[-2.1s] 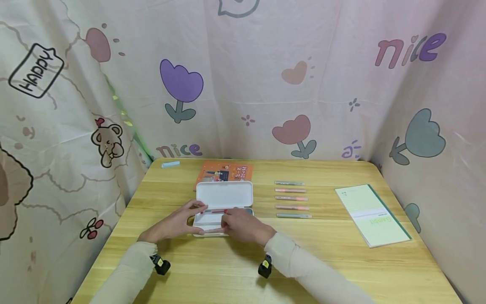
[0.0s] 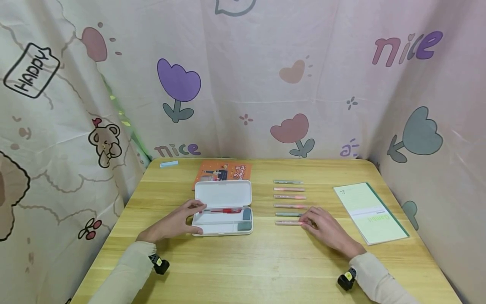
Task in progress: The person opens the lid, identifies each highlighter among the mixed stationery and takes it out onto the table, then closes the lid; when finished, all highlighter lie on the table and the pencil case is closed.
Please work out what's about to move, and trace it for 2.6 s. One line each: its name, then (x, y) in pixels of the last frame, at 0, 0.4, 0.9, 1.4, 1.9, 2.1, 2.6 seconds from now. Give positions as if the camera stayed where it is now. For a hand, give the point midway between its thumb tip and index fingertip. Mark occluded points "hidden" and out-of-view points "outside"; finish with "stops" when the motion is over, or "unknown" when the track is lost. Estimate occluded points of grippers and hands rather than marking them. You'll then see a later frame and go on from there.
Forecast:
right hand: (297, 227) (297, 228) (291, 221) (257, 206) (246, 199) (246, 198) (242, 201)

